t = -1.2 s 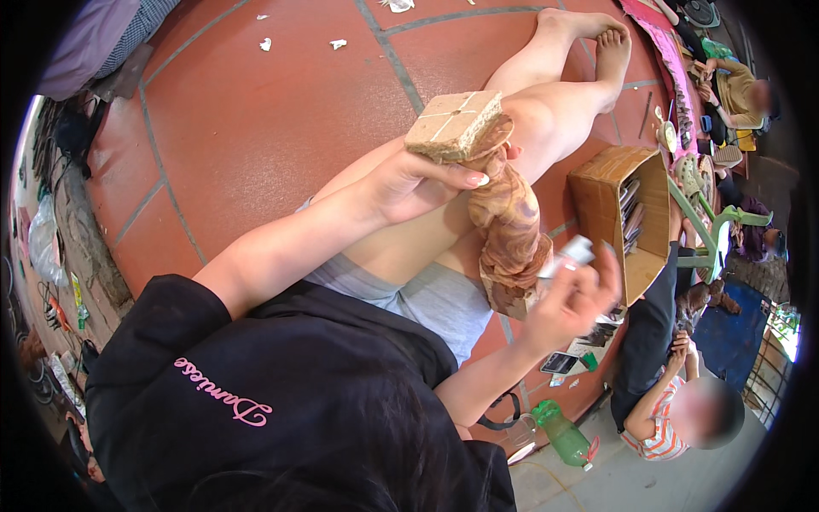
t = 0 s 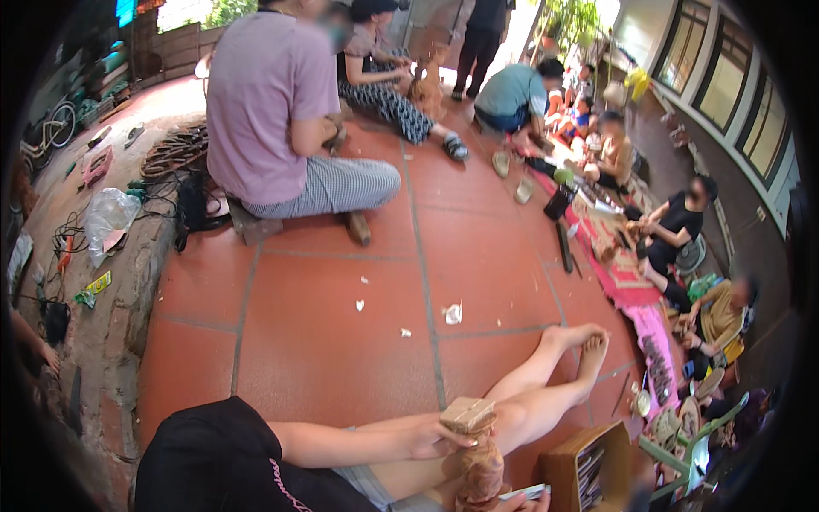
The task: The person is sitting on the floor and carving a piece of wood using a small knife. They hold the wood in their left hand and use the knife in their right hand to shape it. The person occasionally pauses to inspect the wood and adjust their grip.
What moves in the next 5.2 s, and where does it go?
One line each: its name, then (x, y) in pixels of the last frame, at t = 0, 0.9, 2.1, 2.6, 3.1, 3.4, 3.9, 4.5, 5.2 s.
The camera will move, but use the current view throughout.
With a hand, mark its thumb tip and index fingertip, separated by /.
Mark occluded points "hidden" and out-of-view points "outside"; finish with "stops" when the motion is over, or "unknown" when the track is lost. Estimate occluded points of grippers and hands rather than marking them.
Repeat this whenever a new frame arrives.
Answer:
small white-blue folded sandpaper: (522, 493) (504, 478) (501, 481) (500, 480) (500, 482) (502, 480) (502, 439) stops
right hand: (514, 489)/(541, 481) (496, 485)/(519, 473) (496, 478)/(525, 466) (496, 479)/(527, 467) (497, 480)/(529, 468) (503, 480)/(536, 470) (504, 438)/(521, 431) (498, 436)/(507, 432) (497, 440)/(509, 435)

